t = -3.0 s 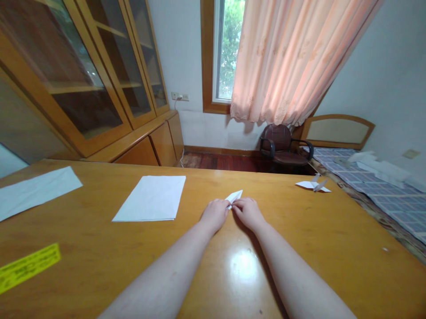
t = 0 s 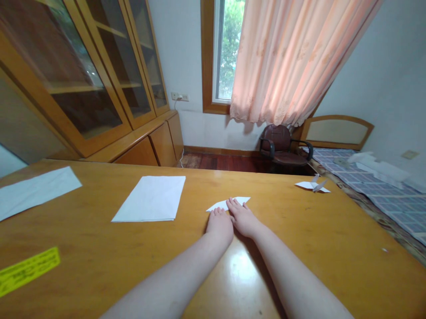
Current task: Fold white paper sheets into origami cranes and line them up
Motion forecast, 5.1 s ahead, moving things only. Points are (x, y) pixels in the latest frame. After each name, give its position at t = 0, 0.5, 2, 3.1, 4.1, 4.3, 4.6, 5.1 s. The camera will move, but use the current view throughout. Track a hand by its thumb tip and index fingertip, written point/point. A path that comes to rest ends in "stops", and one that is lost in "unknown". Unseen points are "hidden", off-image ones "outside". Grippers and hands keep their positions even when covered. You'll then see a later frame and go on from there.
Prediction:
partly folded white paper crane: (227, 204) (228, 204) (229, 207) (227, 191) (228, 199) (227, 201) (226, 209) (226, 216)
left hand: (228, 221)/(226, 210) (231, 221)/(222, 215) (227, 209)/(227, 211) (230, 199)/(228, 194) (233, 201)/(233, 199) (232, 201)/(230, 199) (222, 193)/(224, 197) (222, 193)/(221, 198)
right hand: (229, 216)/(226, 201) (230, 213)/(234, 198) (232, 207)/(230, 207) (234, 206)/(230, 199) (234, 199)/(236, 201) (231, 202)/(232, 208) (229, 209)/(233, 214) (226, 216)/(231, 220)

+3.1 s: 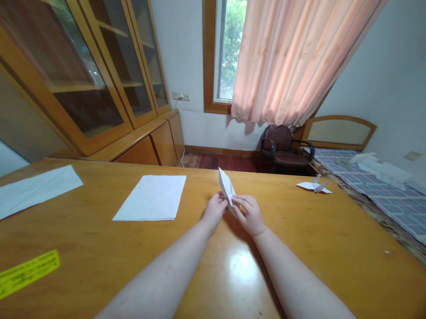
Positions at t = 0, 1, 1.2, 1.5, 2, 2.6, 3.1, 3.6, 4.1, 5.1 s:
partly folded white paper crane: (228, 191) (229, 199) (228, 201) (227, 209) (227, 216) (222, 211) (231, 207) (229, 204) (234, 194) (232, 205)
left hand: (230, 199)/(228, 194) (234, 201)/(234, 199) (232, 201)/(231, 199) (223, 192)/(225, 197) (223, 193)/(222, 198) (203, 186)/(204, 187) (226, 198)/(228, 188) (224, 198)/(224, 200) (228, 198)/(228, 197) (230, 200)/(226, 195)
right hand: (235, 207)/(231, 199) (235, 199)/(237, 201) (232, 202)/(233, 208) (230, 209)/(233, 214) (227, 216)/(232, 220) (229, 216)/(230, 217) (233, 209)/(233, 210) (242, 198)/(235, 202) (237, 200)/(238, 202) (236, 200)/(237, 197)

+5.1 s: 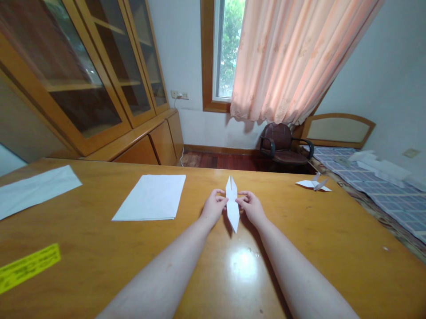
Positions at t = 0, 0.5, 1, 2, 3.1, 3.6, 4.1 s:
partly folded white paper crane: (232, 204) (231, 200) (232, 199) (233, 203) (233, 203) (233, 205) (231, 213)
left hand: (230, 199)/(226, 194) (228, 196)/(228, 194) (230, 199)/(230, 190) (233, 201)/(233, 202) (231, 200)/(229, 201) (232, 201)/(230, 197) (231, 199)/(230, 201)
right hand: (236, 199)/(238, 196) (237, 199)/(235, 196) (237, 202)/(235, 195) (235, 202)/(235, 201) (236, 200)/(242, 200) (235, 203)/(235, 201) (232, 206)/(234, 209)

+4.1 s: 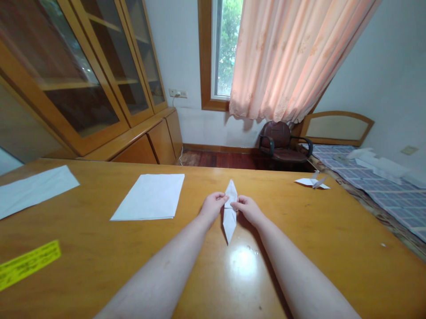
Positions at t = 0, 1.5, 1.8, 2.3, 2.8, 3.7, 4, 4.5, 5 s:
partly folded white paper crane: (230, 211) (230, 209) (228, 211) (228, 209) (231, 219) (230, 223) (230, 222) (230, 218) (230, 207)
left hand: (230, 197)/(229, 200) (234, 201)/(238, 205) (235, 204)/(237, 205) (232, 200)/(234, 201) (232, 200)/(234, 197) (230, 198)/(231, 202) (229, 197)/(229, 200) (217, 188)/(216, 188) (230, 200)/(226, 198)

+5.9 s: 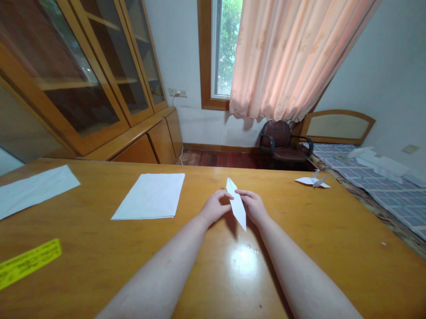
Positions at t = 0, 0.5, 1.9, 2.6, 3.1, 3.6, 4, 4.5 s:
partly folded white paper crane: (236, 203) (230, 189) (231, 189) (231, 196) (232, 201) (230, 205) (229, 201) (227, 199)
left hand: (231, 206)/(233, 200) (232, 199)/(231, 199) (231, 198)/(228, 190) (232, 198)/(231, 200) (233, 200)/(233, 200) (232, 199)/(230, 201) (229, 194)/(227, 198) (228, 193)/(226, 195)
right hand: (239, 197)/(236, 193) (234, 202)/(230, 195) (235, 197)/(233, 198) (233, 199)/(238, 207) (234, 199)/(237, 203) (231, 205)/(234, 206) (228, 213)/(229, 213) (230, 209)/(229, 212)

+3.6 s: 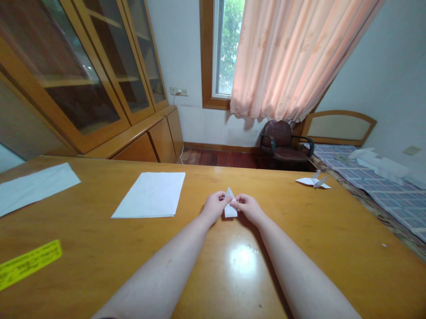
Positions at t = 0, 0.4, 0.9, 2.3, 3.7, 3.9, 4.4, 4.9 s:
partly folded white paper crane: (230, 205) (229, 200) (228, 199) (230, 193) (231, 189) (232, 192) (232, 198) (233, 196)
left hand: (232, 198)/(230, 201) (230, 194)/(228, 197) (228, 192)/(226, 195) (234, 200)/(231, 195) (231, 197)/(228, 191) (233, 200)/(230, 195) (236, 200)/(228, 200) (234, 201)/(228, 201)
right hand: (231, 204)/(234, 206) (228, 213)/(229, 213) (230, 209)/(229, 211) (235, 195)/(232, 205) (235, 195)/(232, 193) (234, 197)/(231, 195) (236, 197)/(237, 197) (235, 200)/(231, 198)

